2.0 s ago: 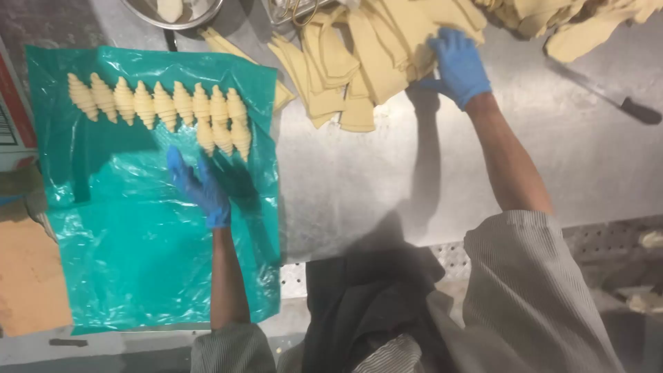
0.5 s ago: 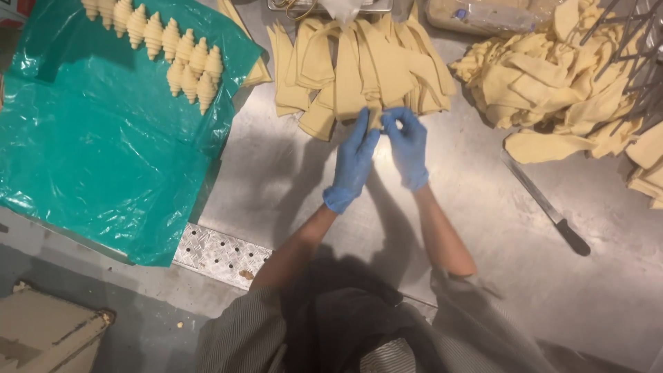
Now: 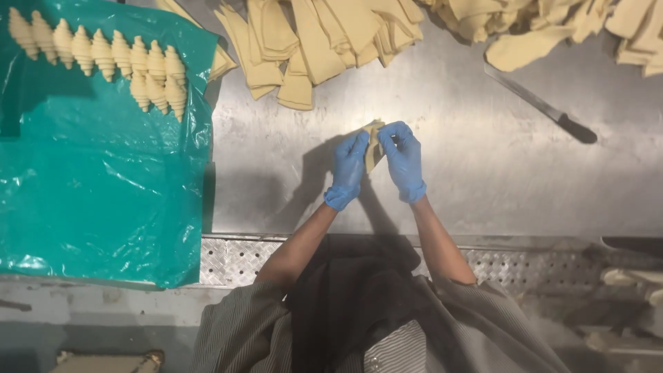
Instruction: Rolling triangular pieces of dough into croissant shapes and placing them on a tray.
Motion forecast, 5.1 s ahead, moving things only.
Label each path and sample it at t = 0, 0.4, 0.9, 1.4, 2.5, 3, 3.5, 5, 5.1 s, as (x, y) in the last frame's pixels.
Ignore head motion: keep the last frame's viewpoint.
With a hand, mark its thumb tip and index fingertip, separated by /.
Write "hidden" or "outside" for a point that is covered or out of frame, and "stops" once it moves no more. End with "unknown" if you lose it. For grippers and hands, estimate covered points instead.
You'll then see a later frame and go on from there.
dough triangle (croissant piece): (371, 147) (373, 145) (356, 140) (287, 141) (408, 153) (387, 170) (370, 174) (375, 146) (375, 143)
dough triangle (croissant piece): (377, 140) (389, 150) (384, 140) outside outside outside hidden hidden hidden
left hand: (364, 136)/(372, 135) (362, 144)/(372, 149) (357, 144)/(362, 144) (262, 165)/(271, 160) (398, 196)/(374, 147) (383, 173)/(389, 163) (371, 205)/(372, 200) (385, 222)/(383, 193) (382, 221)/(382, 193)
right hand: (381, 136)/(379, 137) (382, 154)/(392, 140) (385, 141)/(381, 138) outside (425, 142)/(410, 133) (415, 160)/(386, 183) (372, 158)/(359, 161) (376, 76)/(365, 83) (379, 62)/(366, 70)

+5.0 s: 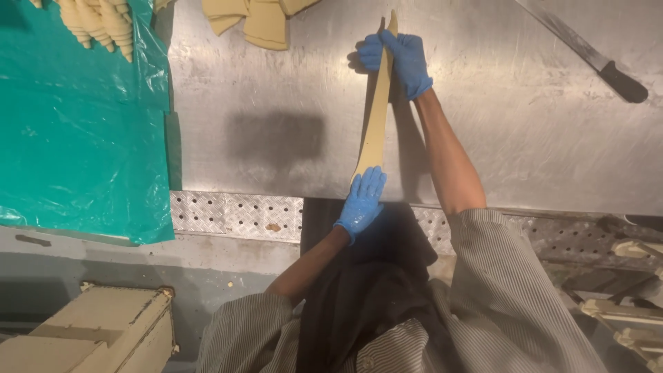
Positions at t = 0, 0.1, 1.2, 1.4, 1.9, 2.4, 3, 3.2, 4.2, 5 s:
dough triangle (croissant piece): (376, 124) (377, 121) (374, 123) (375, 134) (375, 134) (371, 137) stops
left hand: (382, 205)/(382, 174) (379, 203)/(382, 175) (387, 207)/(379, 173) (371, 200)/(349, 163) (362, 205)/(348, 167) (361, 209)/(363, 176) (361, 212)/(363, 178) (363, 207)/(364, 172) (363, 201)/(362, 165) (364, 202)/(363, 163)
right hand: (384, 35)/(369, 44) (389, 15)/(373, 24) unknown

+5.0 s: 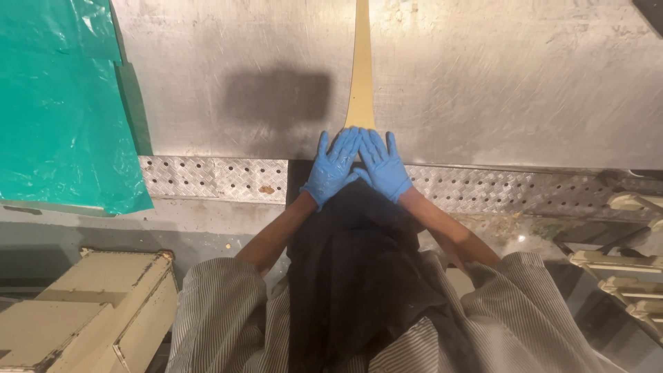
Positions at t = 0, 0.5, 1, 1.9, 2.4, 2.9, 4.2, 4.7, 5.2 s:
dough triangle (croissant piece): (360, 98) (357, 98) (364, 82) (361, 82) (360, 76) (362, 76) (433, 139) (445, 141) (448, 145)
left hand: (359, 175)/(357, 133) (364, 171)/(356, 132) (348, 137)/(360, 123) (356, 127)/(359, 112) (356, 123)/(363, 106) (363, 124)/(370, 96) (426, 153)/(439, 126) (432, 151)/(447, 118) (436, 151)/(453, 122)
right hand: (354, 170)/(361, 136) (360, 159)/(359, 136) (363, 136)/(365, 128) (367, 127)/(365, 115) (366, 124)/(366, 110) (367, 119)/(366, 105) (436, 143)/(448, 137) (450, 148)/(459, 142) (456, 146)/(465, 142)

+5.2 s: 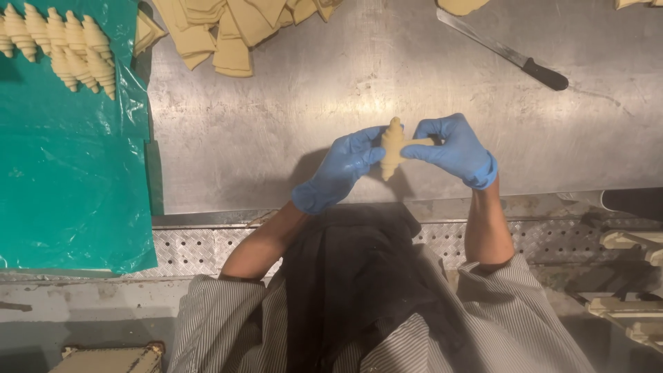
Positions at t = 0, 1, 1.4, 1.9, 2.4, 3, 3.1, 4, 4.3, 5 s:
dough triangle (croissant piece): (393, 148) (397, 145) (398, 143) (399, 147) (396, 145) (387, 138) (382, 136) (170, 86) (76, 91) (35, 44)
left hand: (383, 153)/(396, 135) (391, 154)/(405, 136) (390, 151)/(403, 133) (393, 153)/(410, 136) (391, 148)/(405, 129) (385, 147)/(397, 127) (379, 143)/(391, 122) (148, 95)/(168, 76) (57, 96)/(67, 83) (45, 51)/(26, 35)
right hand: (402, 153)/(410, 151) (407, 150)/(414, 149) (408, 152)/(416, 150) (413, 147)/(420, 149) (411, 146)/(418, 146) (400, 141)/(404, 140) (400, 134)/(404, 133) (182, 73)/(180, 57) (98, 81)/(90, 66) (232, 32)/(240, 15)

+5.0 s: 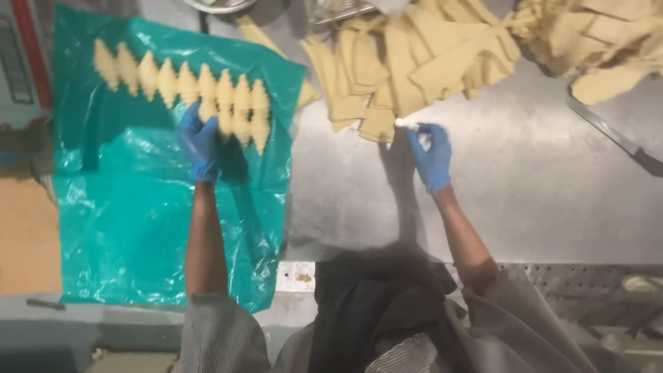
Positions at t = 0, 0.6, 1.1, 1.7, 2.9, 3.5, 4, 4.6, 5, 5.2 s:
dough triangle (croissant piece): (207, 112) (213, 132) (213, 132) (213, 132) (213, 132) (213, 132) (213, 132) (213, 132) (213, 132) hidden
dough triangle (croissant piece): (454, 62) (450, 57) (455, 120) (456, 220) (432, 216) (437, 203) (438, 196) (434, 208) (427, 211) (427, 211)
left hand: (215, 119)/(198, 102) (325, 212)/(311, 201) (449, 216)/(446, 201) (448, 227)/(457, 221) (439, 263)/(436, 234) (440, 262)/(438, 235) (437, 258)/(441, 235) (448, 258)/(443, 234) (431, 260)/(407, 229) (427, 264)/(410, 233)
right hand: (407, 133)/(417, 120) (425, 108)/(429, 90) (498, 112)/(492, 111) (467, 221)/(452, 209) (437, 202)/(427, 202) (448, 145)/(435, 150) (449, 100)/(437, 106) (443, 85)/(440, 93) (443, 228)/(454, 212) (428, 254)/(442, 229)

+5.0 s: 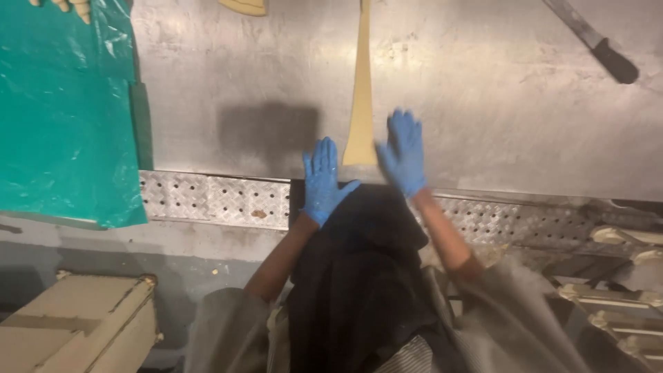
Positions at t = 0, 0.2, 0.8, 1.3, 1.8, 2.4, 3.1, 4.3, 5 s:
dough triangle (croissant piece): (360, 119) (360, 119) (360, 119) (354, 113) (356, 110) (356, 112) (358, 103) (356, 99) (356, 93)
left hand: (361, 181)/(331, 140) (358, 186)/(335, 146) (355, 186)/(336, 146) (354, 197)/(348, 157) (354, 194)/(354, 156) (358, 192)/(355, 153) (364, 184)/(355, 136) (353, 144)/(354, 124) (355, 143)/(360, 124)
right hand: (374, 139)/(386, 116) (360, 174)/(378, 143) (360, 174)/(373, 142) (353, 189)/(359, 155) (348, 191)/(358, 155) (352, 181)/(358, 150) (355, 165)/(358, 135) (359, 145)/(363, 135) (359, 139)/(361, 127)

